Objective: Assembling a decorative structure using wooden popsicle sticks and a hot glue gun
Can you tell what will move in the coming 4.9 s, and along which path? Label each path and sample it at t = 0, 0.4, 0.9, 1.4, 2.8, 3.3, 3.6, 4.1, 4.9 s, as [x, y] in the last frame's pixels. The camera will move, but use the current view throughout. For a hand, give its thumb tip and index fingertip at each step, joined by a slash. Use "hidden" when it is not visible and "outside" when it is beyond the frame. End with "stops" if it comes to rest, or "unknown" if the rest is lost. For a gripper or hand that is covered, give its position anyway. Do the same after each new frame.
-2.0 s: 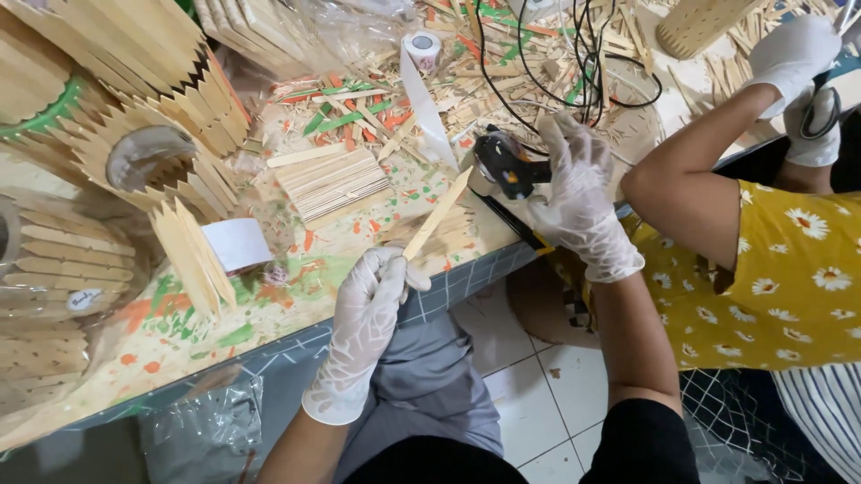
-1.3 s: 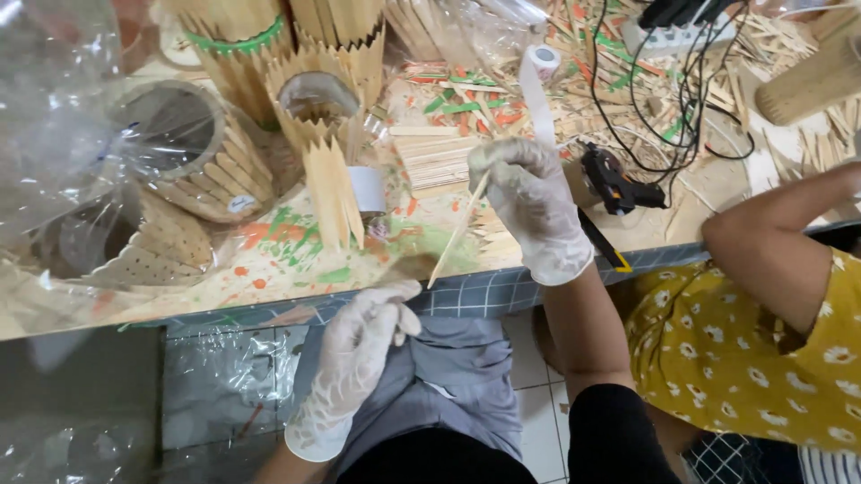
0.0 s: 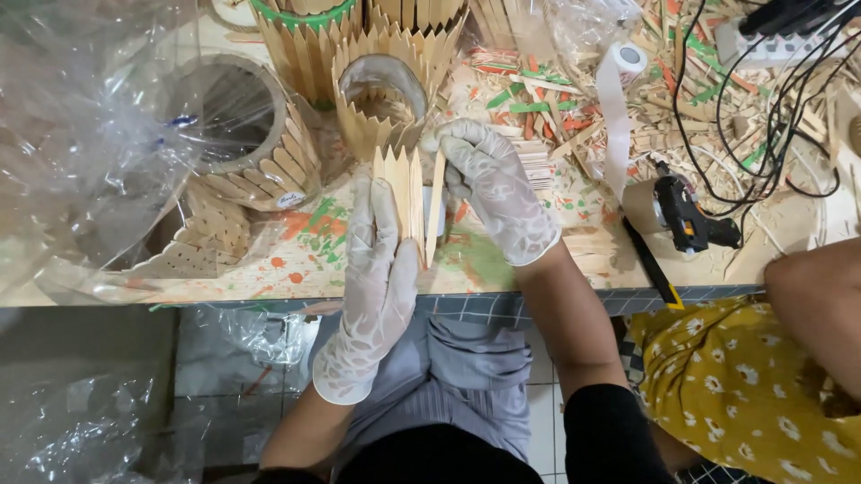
pointed wooden popsicle stick: [435, 206] [434, 211] [431, 215] [429, 216] [429, 219] [427, 211] [425, 212] [418, 209] [411, 202]
left hand: [412, 242]/[369, 173] [408, 250]/[393, 191] [408, 249]/[392, 191] [424, 245]/[389, 185] [425, 245]/[390, 193] [444, 245]/[388, 189] [438, 243]/[390, 187] [433, 243]/[385, 186] [427, 238]/[377, 179]
right hand: [448, 142]/[437, 146] [446, 145]/[436, 150] [441, 149]/[435, 150] [433, 153]/[429, 152] [430, 161]/[432, 164] [427, 161]/[428, 160] stops

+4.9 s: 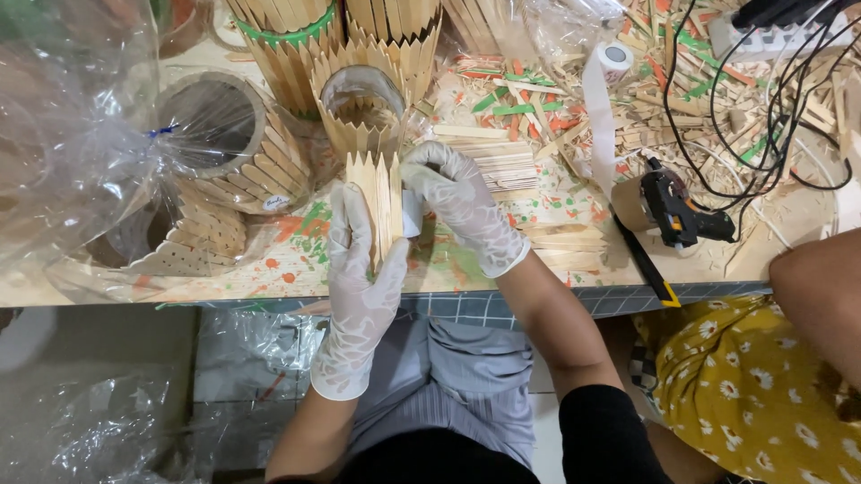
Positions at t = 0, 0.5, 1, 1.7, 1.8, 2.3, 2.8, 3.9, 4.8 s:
pointed wooden popsicle stick: [396, 208] [393, 212] [392, 212] [389, 212] [392, 213] [391, 211] [386, 209] [408, 196] [408, 196]
pointed wooden popsicle stick: hidden hidden hidden hidden hidden hidden hidden [539, 242] [596, 210]
white ring with popsicle sticks glued on: [381, 210] [379, 210] [378, 209] [375, 210] [377, 210] [376, 211] [372, 207] [392, 196] [392, 196]
left hand: [406, 240]/[355, 187] [384, 239]/[355, 186] [384, 240]/[355, 187] [382, 243]/[344, 192] [385, 245]/[345, 194] [387, 249]/[345, 206] [388, 245]/[351, 197] [528, 257]/[517, 236] [562, 242]/[564, 238]
right hand: [400, 172]/[404, 172] [394, 198]/[399, 181] [392, 192]/[393, 173] [425, 222]/[425, 218] [413, 256]/[413, 256] [400, 263]/[394, 282] [504, 282]/[504, 262] [562, 245]/[559, 231] [671, 256]/[708, 186]

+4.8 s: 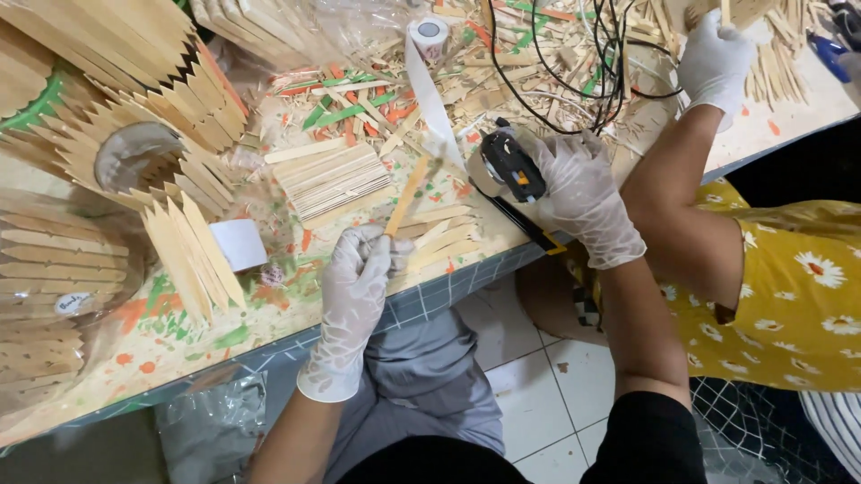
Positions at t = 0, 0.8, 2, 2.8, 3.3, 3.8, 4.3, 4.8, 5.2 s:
black hot glue gun: [513, 165] [554, 160] [559, 175] [481, 124] [457, 127] stops
pointed wooden popsicle stick: [213, 250] [213, 250] [213, 250] [213, 250] [213, 250] [213, 250] [220, 251] [237, 246] [235, 247]
pointed wooden popsicle stick: [406, 196] [445, 159] [502, 149] [398, 195] [389, 210] [352, 274] [245, 245] [232, 253] [226, 252]
white ring with popsicle sticks glued on: [202, 254] [202, 254] [202, 254] [202, 254] [202, 254] [202, 254] [210, 259] [225, 256] [223, 256]
left hand: [383, 239]/[388, 233] [424, 208]/[425, 201] [480, 193]/[485, 198] [380, 240]/[387, 240] [363, 264]/[365, 255] [324, 316]/[354, 304] [268, 320]/[237, 299] [292, 306]/[255, 288] [286, 305]/[257, 290]
right hand: [515, 210]/[521, 133] [552, 219]/[546, 146] [600, 218]/[559, 169] [478, 180]/[477, 105] [440, 164]/[466, 67] [353, 234]/[362, 218] [227, 195]/[223, 187] [207, 207]/[203, 198] [201, 210]/[195, 201]

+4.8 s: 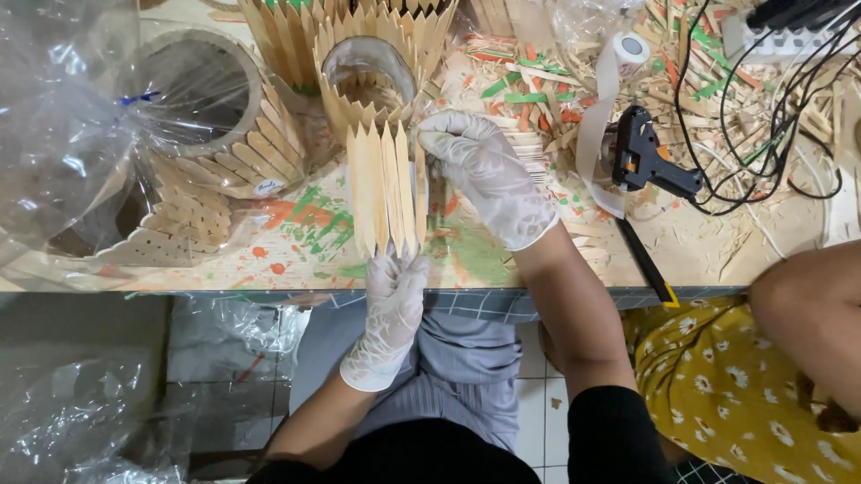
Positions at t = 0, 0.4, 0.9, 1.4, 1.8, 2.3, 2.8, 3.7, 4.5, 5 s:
pointed wooden popsicle stick: [420, 191] [419, 188] [420, 190] [420, 191] [418, 190] [406, 188] [402, 189] [391, 196] stops
left hand: [437, 261]/[410, 230] [436, 259]/[413, 233] [440, 258]/[424, 240] [437, 268]/[407, 236] [453, 257]/[410, 220] [441, 252]/[397, 215] [424, 251]/[422, 230] [394, 257]/[366, 220] [403, 247]/[374, 214] [399, 250]/[384, 225]
right hand: [422, 139]/[418, 128] [421, 140]/[415, 129] [421, 143]/[415, 133] [422, 144]/[417, 136] [418, 144]/[415, 136] [414, 145]/[411, 139] [413, 146]/[409, 140] [394, 189]/[396, 185] [397, 191]/[405, 190] [398, 200]/[400, 186]

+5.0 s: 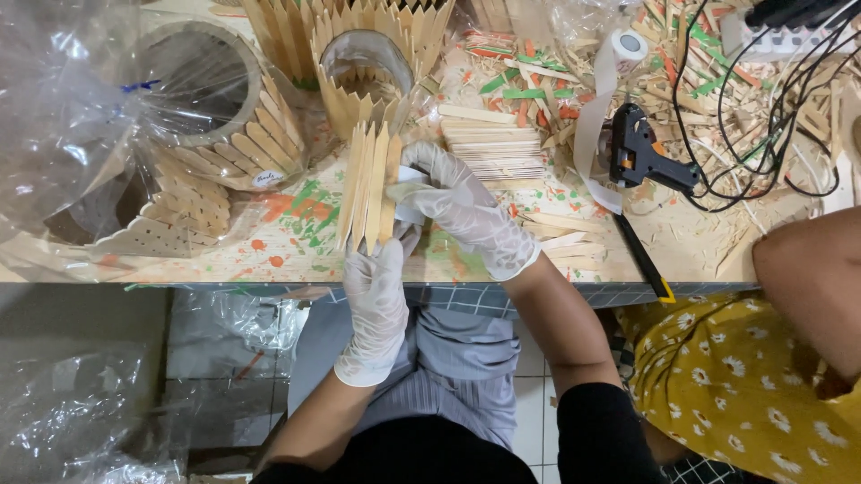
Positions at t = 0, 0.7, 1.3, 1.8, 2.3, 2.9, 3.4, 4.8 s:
black hot glue gun: [640, 152] [640, 152] [640, 152] [640, 152] [634, 147] [678, 142] [723, 94] [679, 159]
pointed wooden popsicle stick: [390, 190] [366, 190] [360, 185] stops
pointed wooden popsicle stick: hidden hidden hidden [551, 246] [558, 214] [577, 158] [601, 144] [704, 219]
brown packing tape roll: [605, 148] [605, 148] [605, 148] [605, 148] [605, 148] [605, 148] [664, 111] [639, 149]
black and yellow utility knife: [644, 258] [644, 258] [644, 258] [644, 258] [644, 258] [644, 258] [652, 278] [649, 211]
left hand: [398, 245]/[383, 220] [416, 248]/[388, 201] [418, 304]/[358, 259] [510, 265]/[534, 239] [520, 244]/[513, 244] [544, 206]/[542, 210] [566, 205]/[567, 200] [642, 221]/[644, 220]
right hand: [396, 195]/[399, 181] [548, 254]/[548, 237] [525, 268]/[525, 258] [537, 257]/[530, 252] [634, 208]/[673, 132] [642, 206]/[720, 114] [686, 137]/[779, 77] [724, 180]/[678, 156]

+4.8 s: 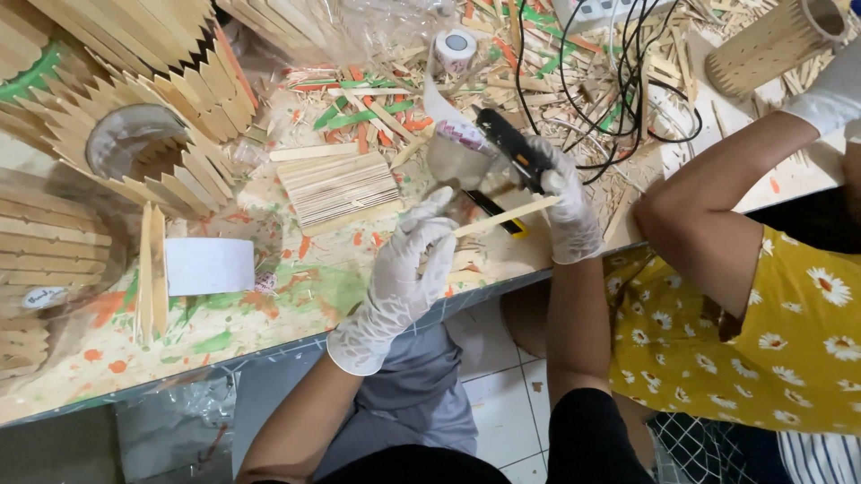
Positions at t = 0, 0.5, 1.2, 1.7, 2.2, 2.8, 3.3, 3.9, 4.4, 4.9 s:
black hot glue gun: [514, 148] [517, 160] [524, 193] [529, 194] [530, 191] [532, 181] [532, 175] [453, 146] [425, 172] [425, 172]
pointed wooden popsicle stick: [504, 216] [503, 219] [480, 151] [489, 151] [486, 152] [478, 157] [465, 166] [389, 223] [346, 304] [235, 289]
brown packing tape roll: [459, 152] [440, 160] stops
left hand: [449, 233]/[451, 231] [453, 239]/[456, 231] [453, 198]/[447, 205] [462, 196]/[458, 202] [457, 197]/[456, 204] [450, 201]/[449, 205] [438, 213]/[439, 206] [362, 285]/[371, 294] [300, 357]/[302, 362] [154, 408]/[149, 350]
right hand: [541, 164]/[510, 146] [545, 145]/[520, 171] [540, 212]/[517, 188] [588, 222]/[519, 189] [590, 216]/[526, 191] [589, 208]/[532, 182] [579, 204]/[524, 161] [462, 204]/[466, 125] [385, 267]/[390, 239] [233, 213]/[232, 208]

